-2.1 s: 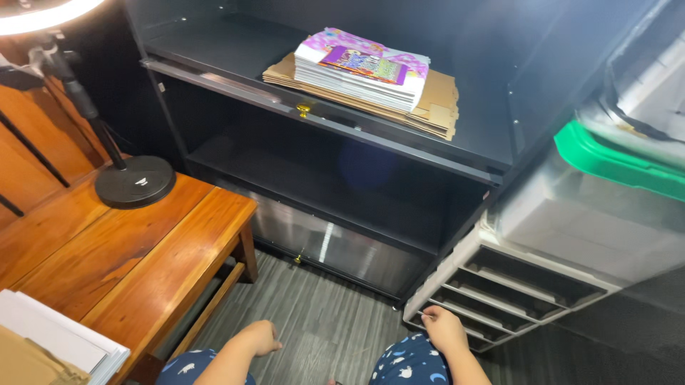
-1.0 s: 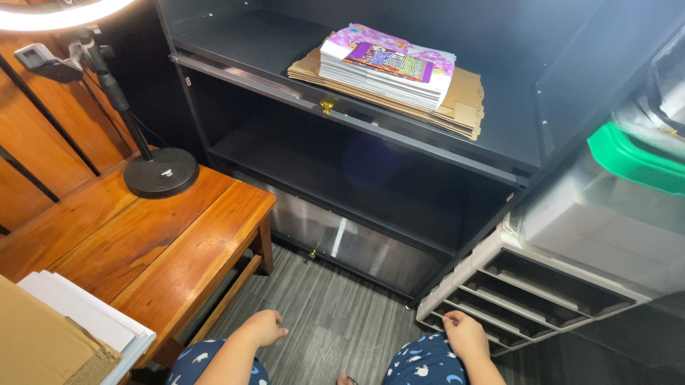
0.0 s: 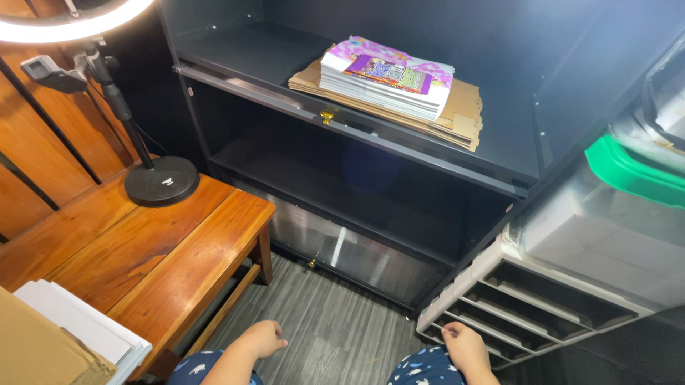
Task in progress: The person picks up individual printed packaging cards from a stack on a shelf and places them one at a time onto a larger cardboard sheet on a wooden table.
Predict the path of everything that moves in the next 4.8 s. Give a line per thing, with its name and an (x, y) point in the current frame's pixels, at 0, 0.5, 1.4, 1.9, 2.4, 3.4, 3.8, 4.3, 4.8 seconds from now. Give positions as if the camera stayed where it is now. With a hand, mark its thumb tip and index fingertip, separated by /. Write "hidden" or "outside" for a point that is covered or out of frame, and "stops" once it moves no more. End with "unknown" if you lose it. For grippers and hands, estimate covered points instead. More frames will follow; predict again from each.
purple Trick or Treat packet: (390, 74) (390, 74) (390, 74) (390, 72) (389, 74) (396, 70) (394, 66) (363, 65) (226, 92)
left hand: (292, 348)/(284, 339) (300, 354)/(294, 344) (342, 86)/(346, 82) (360, 83)/(368, 62) (360, 74)/(369, 76) (364, 65)/(373, 58) (357, 65)/(351, 61) (325, 76)/(318, 67) (172, 117)/(169, 109)
right hand: (442, 334)/(443, 334) (436, 339)/(439, 337) (435, 95)/(436, 83) (418, 92)/(416, 86) (419, 96)/(418, 90) (435, 77)/(444, 76) (428, 81)/(435, 77) (405, 90)/(411, 79) (282, 112)/(288, 102)

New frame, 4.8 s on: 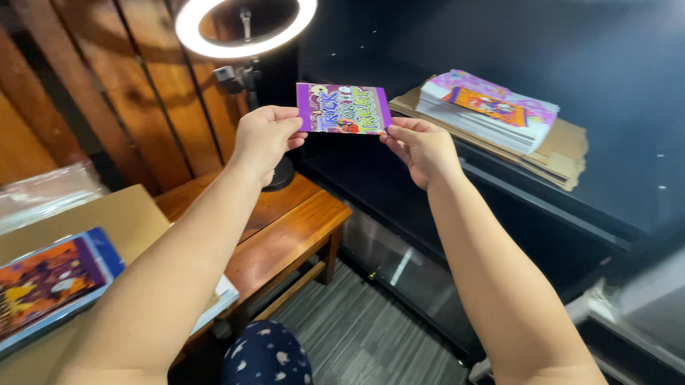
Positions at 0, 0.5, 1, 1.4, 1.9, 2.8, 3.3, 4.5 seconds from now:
purple Trick or Treat packet: (342, 109) (162, 171) (39, 263) (31, 291) (26, 295) (33, 296) stops
left hand: (302, 123)/(299, 117) (116, 207)/(104, 190) outside outside outside (283, 209)/(279, 194) (429, 134)/(429, 127) (458, 108)/(468, 99)
right hand: (384, 130)/(390, 123) (217, 181)/(223, 174) (126, 252)/(124, 247) (120, 279)/(114, 278) (117, 287)/(111, 282) (299, 186)/(296, 179) (528, 127)/(532, 119) (529, 122)/(530, 114)

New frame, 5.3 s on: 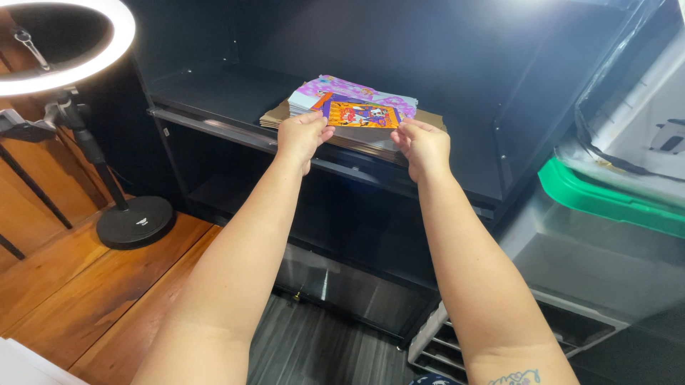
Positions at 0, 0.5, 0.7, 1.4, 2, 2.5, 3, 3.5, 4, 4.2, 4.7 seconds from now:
orange Halloween packet with purple ends: (362, 114) (349, 113) (314, 113) (6, 226) outside outside outside outside stops
left hand: (329, 118)/(322, 111) (314, 116)/(306, 108) (276, 119)/(271, 110) outside outside outside outside (45, 354)/(11, 337) (281, 195)/(282, 187) (311, 149)/(308, 142) (323, 118)/(333, 103)
right hand: (398, 121)/(404, 118) (386, 122)/(391, 116) (356, 127)/(362, 118) (117, 216)/(126, 202) outside outside outside (125, 270)/(125, 256) (381, 145)/(378, 135) (405, 129)/(404, 120) (374, 124)/(380, 112)

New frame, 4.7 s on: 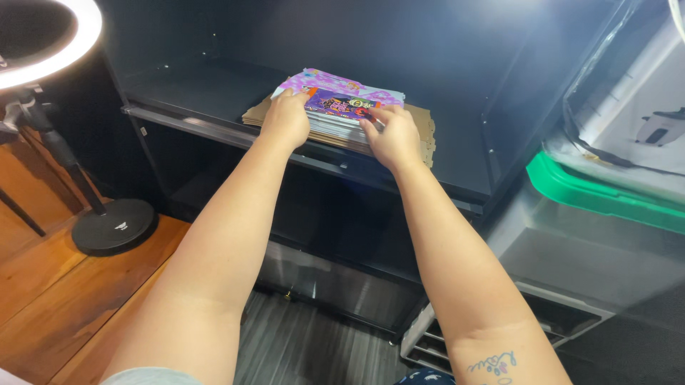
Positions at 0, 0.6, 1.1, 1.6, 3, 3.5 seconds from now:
purple Halloween packet with orange ends: (342, 105) (341, 106) (336, 98) (339, 108) (275, 120) outside
left hand: (305, 115)/(315, 98) (305, 111)/(311, 109) (305, 105)/(307, 97) (307, 114)/(300, 106) (244, 134)/(227, 118) outside
right hand: (357, 120)/(364, 107) (356, 121)/(356, 117) (367, 110)/(365, 105) (373, 118)/(388, 114) (323, 138)/(328, 127) (91, 235)/(102, 213)

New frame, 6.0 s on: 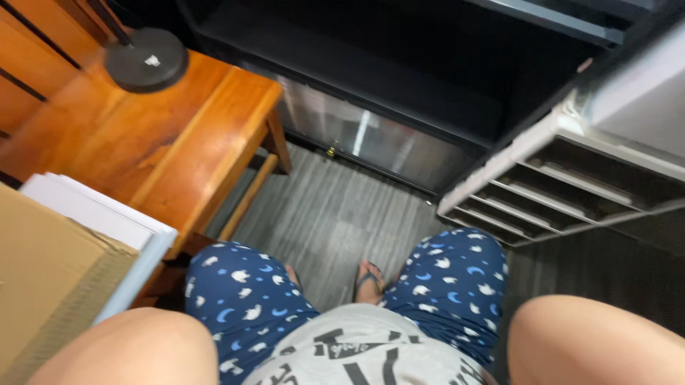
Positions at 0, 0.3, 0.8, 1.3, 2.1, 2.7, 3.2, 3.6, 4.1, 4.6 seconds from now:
left hand: (138, 234)/(143, 230) (131, 260)/(135, 255) (164, 304)/(168, 304) (336, 232)/(329, 249) outside outside outside outside outside outside
right hand: (665, 253)/(679, 241) (606, 250)/(618, 242) (570, 268)/(579, 261) (613, 171)/(623, 162) outside outside outside outside outside outside

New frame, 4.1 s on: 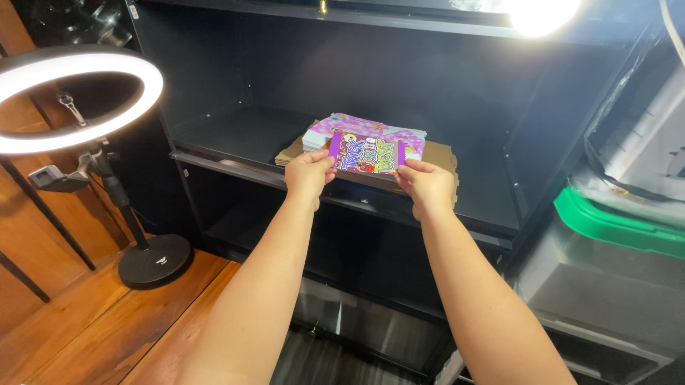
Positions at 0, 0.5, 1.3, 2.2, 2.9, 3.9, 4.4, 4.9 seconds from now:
purple Trick or Treat packet: (367, 154) (344, 161) (102, 285) outside outside outside outside hidden
left hand: (338, 159)/(329, 152) (311, 168)/(303, 164) (77, 314)/(45, 297) outside outside outside outside (272, 252)/(270, 248)
right hand: (398, 171)/(410, 165) (379, 178)/(389, 169) (188, 261)/(202, 246) outside outside outside outside/(26, 384) (341, 193)/(346, 186)

